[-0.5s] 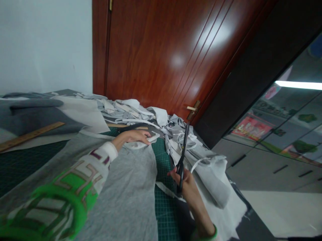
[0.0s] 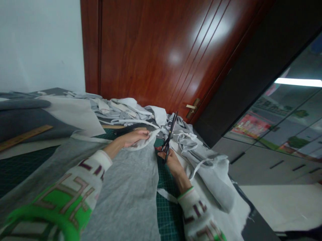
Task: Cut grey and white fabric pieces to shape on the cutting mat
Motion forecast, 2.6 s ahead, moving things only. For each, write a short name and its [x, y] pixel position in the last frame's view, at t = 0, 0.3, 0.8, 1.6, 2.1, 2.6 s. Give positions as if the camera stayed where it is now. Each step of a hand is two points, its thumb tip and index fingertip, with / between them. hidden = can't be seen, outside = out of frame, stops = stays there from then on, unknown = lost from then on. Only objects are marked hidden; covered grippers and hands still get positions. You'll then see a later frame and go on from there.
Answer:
black tailor's scissors: [169, 139] [167, 138] [166, 138] [164, 140] [164, 141] [158, 176]
large light grey fabric piece: [115, 187] [116, 188] [116, 188] [114, 190] [110, 191] [110, 196]
left hand: [152, 138]/[151, 138] [153, 136]/[154, 136] [155, 137]/[155, 134] [157, 151]/[156, 146] [152, 171]/[155, 158] [151, 191]/[158, 161]
right hand: [158, 152]/[158, 149] [157, 147]/[155, 152] [154, 152]/[159, 155] [158, 154]/[161, 154] [162, 157]/[164, 158] [163, 201]/[167, 199]

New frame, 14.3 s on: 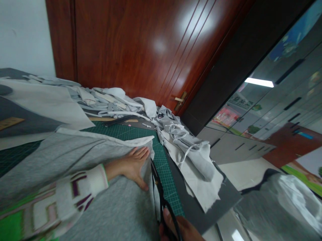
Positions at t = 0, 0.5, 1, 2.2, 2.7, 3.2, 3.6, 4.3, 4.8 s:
black tailor's scissors: [160, 191] [160, 189] [159, 188] [158, 182] [158, 181] [158, 180] [157, 179] [178, 173] [167, 161]
thin grey fabric strip: [157, 204] [157, 204] [157, 204] [157, 204] [157, 204] [157, 204] [157, 204] [157, 204] [164, 189]
left hand: [148, 192]/[150, 152] [145, 186]/[148, 149] [146, 187]/[149, 149] [147, 187]/[150, 150] [146, 186]/[149, 149] stops

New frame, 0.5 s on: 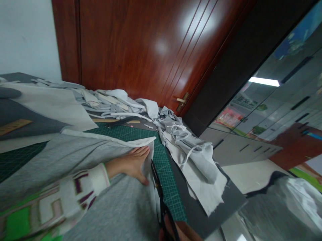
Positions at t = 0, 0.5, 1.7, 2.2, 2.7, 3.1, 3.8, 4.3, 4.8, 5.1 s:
black tailor's scissors: [162, 191] [161, 190] [160, 183] [160, 183] [160, 182] [159, 181] [180, 175] [169, 162] [178, 154] [169, 161]
thin grey fabric strip: [157, 206] [157, 206] [157, 206] [157, 206] [157, 206] [157, 206] [157, 206] [166, 190] [172, 190] [172, 193]

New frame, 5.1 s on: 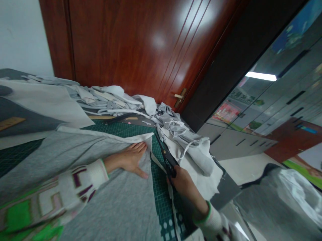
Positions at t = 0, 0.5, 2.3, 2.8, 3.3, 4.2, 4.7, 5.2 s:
black tailor's scissors: [167, 156] [176, 148] hidden hidden [161, 171] [157, 169] stops
thin grey fabric strip: [170, 186] [183, 175] [177, 160] stops
left hand: [147, 180]/[147, 147] [147, 180]/[147, 147] [141, 147]/[138, 135] stops
right hand: [170, 179]/[171, 176] [183, 162]/[182, 162] unknown

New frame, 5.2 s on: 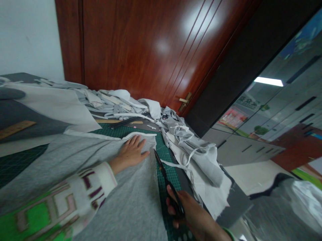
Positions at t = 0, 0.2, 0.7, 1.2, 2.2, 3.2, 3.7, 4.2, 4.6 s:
black tailor's scissors: [165, 177] [164, 177] [163, 176] [161, 172] [161, 171] [161, 167] stops
right hand: [170, 185]/[166, 202] [163, 184]/[164, 205] [162, 181]/[163, 204] [159, 175]/[159, 196] [159, 174]/[159, 186] [159, 167]/[158, 182] [161, 169]/[160, 180] [160, 169]/[160, 181] [160, 166]/[159, 184]

